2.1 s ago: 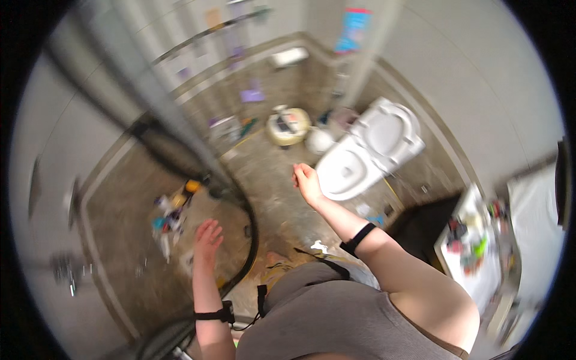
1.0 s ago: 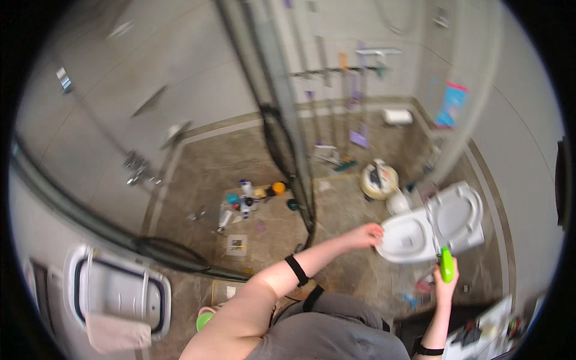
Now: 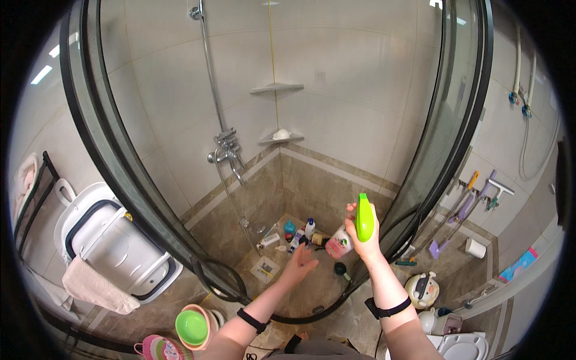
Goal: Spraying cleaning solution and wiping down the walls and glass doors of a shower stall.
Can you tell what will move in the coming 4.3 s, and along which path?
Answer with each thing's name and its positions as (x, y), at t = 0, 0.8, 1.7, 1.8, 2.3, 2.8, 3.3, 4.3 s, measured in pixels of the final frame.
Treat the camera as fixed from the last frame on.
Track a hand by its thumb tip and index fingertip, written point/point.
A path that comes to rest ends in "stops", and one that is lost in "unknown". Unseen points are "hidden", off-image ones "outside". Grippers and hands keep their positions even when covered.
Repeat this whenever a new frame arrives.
spray bottle with green trigger head: (350, 234) (360, 204) (369, 188) (371, 184) (361, 193) (352, 213) (347, 211) (301, 138)
left hand: (314, 263)/(302, 244) (299, 254)/(294, 242) (303, 243)/(298, 232) (305, 240)/(300, 229) (311, 239)/(306, 228) (310, 246)/(304, 236) (319, 236)/(312, 229) (281, 150)/(274, 148)
right hand: (348, 219)/(355, 210) (353, 188)/(357, 182) (361, 168)/(367, 163) (364, 167)/(370, 161) (350, 172)/(352, 166) (337, 192)/(342, 188) (335, 195)/(340, 191) (319, 176)/(321, 167)

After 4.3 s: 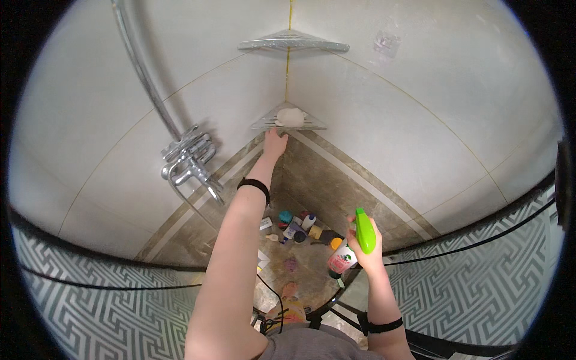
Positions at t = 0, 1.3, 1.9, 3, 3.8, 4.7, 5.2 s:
spray bottle with green trigger head: (352, 247) (350, 235) (353, 247) (351, 230) (338, 212) (336, 211) (343, 206)
white soap dish: (290, 117) (342, 176) (345, 175) (273, 115) (250, 165) (249, 186) (245, 187)
left hand: (286, 139)/(274, 130) (323, 184)/(329, 182) (326, 185)/(332, 183) (280, 123)/(279, 119) (252, 169)/(246, 170) (251, 189)/(246, 189) (248, 192)/(243, 192)
right hand: (347, 235)/(354, 218) (350, 212)/(357, 206) (357, 220)/(361, 214) (351, 208)/(358, 191) (334, 191)/(336, 183) (333, 193)/(335, 181) (346, 185)/(354, 177)

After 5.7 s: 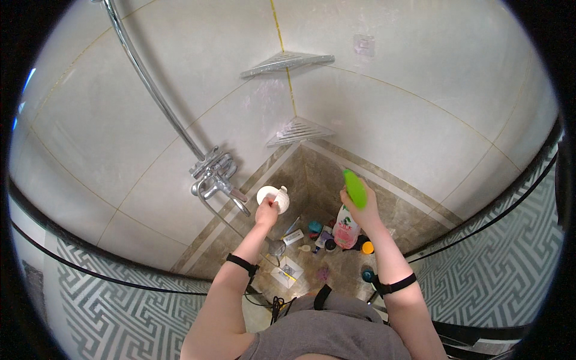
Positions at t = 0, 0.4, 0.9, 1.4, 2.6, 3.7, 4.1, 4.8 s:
spray bottle with green trigger head: (348, 212) (355, 205) (374, 202) (393, 214) (439, 255) (394, 295) (393, 287) (408, 205)
white soap dish: (273, 199) (270, 201) (278, 178) (280, 132) (293, 129) stops
left hand: (276, 203)/(271, 203) (275, 202)/(271, 202) (283, 182)/(278, 182) (289, 133)/(287, 132) (346, 208)/(344, 198) (328, 254)/(326, 245) (318, 232)/(313, 225) (280, 194)/(278, 188)
right hand: (342, 196)/(345, 189) (352, 190)/(359, 180) (375, 184)/(386, 176) (395, 197)/(403, 186) (441, 244)/(454, 240) (394, 280)/(405, 269) (398, 268)/(404, 258) (401, 168)/(401, 154)

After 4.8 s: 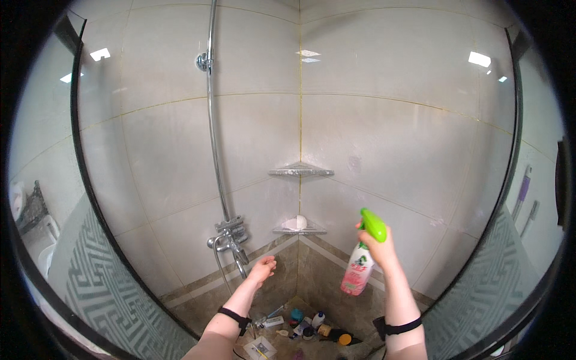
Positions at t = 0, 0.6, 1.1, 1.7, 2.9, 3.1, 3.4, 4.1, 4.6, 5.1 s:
spray bottle with green trigger head: (363, 256) (353, 197) (362, 190) (354, 182) (270, 229) (266, 248) (262, 257) (280, 273) (284, 284) (280, 264)
left hand: (277, 261)/(276, 257) (242, 249)/(244, 247) (246, 254)/(249, 251) (261, 248)/(262, 247) (232, 257)/(231, 254) (235, 262)/(234, 260) (235, 272)/(234, 272) (229, 289)/(228, 289) stops
right hand: (357, 232)/(358, 225) (345, 178)/(344, 176) (350, 171)/(350, 169) (340, 161)/(340, 161) (260, 222)/(257, 213) (254, 240)/(252, 235) (255, 258)/(251, 246) (266, 270)/(261, 260) (270, 281)/(266, 271) (268, 257)/(268, 251)

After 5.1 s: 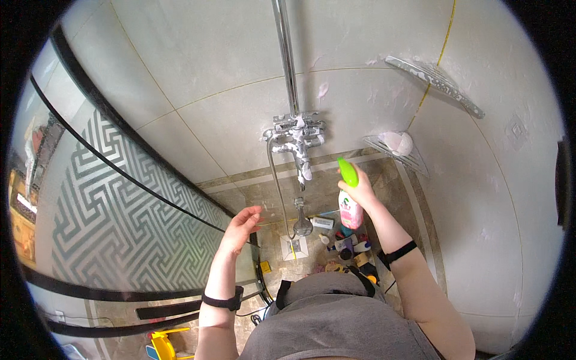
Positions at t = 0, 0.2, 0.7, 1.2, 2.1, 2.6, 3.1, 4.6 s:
spray bottle with green trigger head: (349, 196) (352, 175) (349, 75) outside (382, 87) (367, 202) (374, 211) (246, 254)
left hand: (258, 214)/(261, 209) (258, 207)/(259, 201) (266, 179)/(264, 167) (258, 190)/(254, 177) (260, 219)/(259, 211) (264, 223)/(265, 218) (285, 218)/(284, 214) (248, 241)/(245, 231)
right hand: (338, 181)/(343, 170) (344, 159)/(345, 149) (338, 47)/(333, 36) outside (380, 68)/(382, 61) (356, 191)/(360, 180) (366, 203)/(375, 191) (302, 233)/(285, 218)

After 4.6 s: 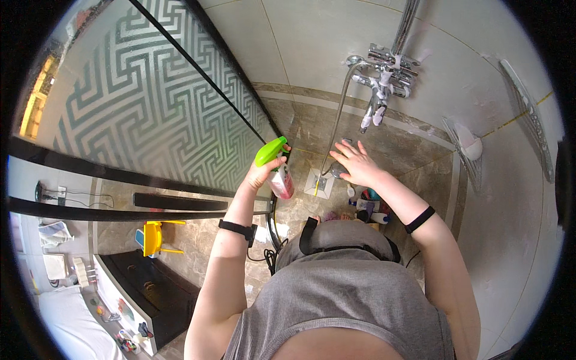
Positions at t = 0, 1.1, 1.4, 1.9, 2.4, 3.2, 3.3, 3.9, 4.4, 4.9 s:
spray bottle with green trigger head: (277, 170) (244, 161) (250, 165) (282, 172) (358, 166) (301, 179) (298, 179) (306, 141) (284, 145) (277, 130)
left hand: (285, 158)/(287, 147) (238, 138)/(235, 136) (248, 141)/(244, 136) (294, 159)/(289, 152) (378, 162)/(377, 154) (318, 171)/(311, 164) (318, 168)/(311, 162) (314, 135)/(296, 121) (284, 147)/(266, 126) (294, 150)/(266, 133)
right hand: (341, 175)/(332, 151) (355, 155)/(346, 131) (358, 156)/(350, 132) (378, 171)/(374, 148) (409, 201)/(415, 181) (398, 207)/(404, 188) (393, 202)/(398, 183) (330, 167)/(335, 135) (276, 139)/(270, 123) (270, 140)/(264, 106)

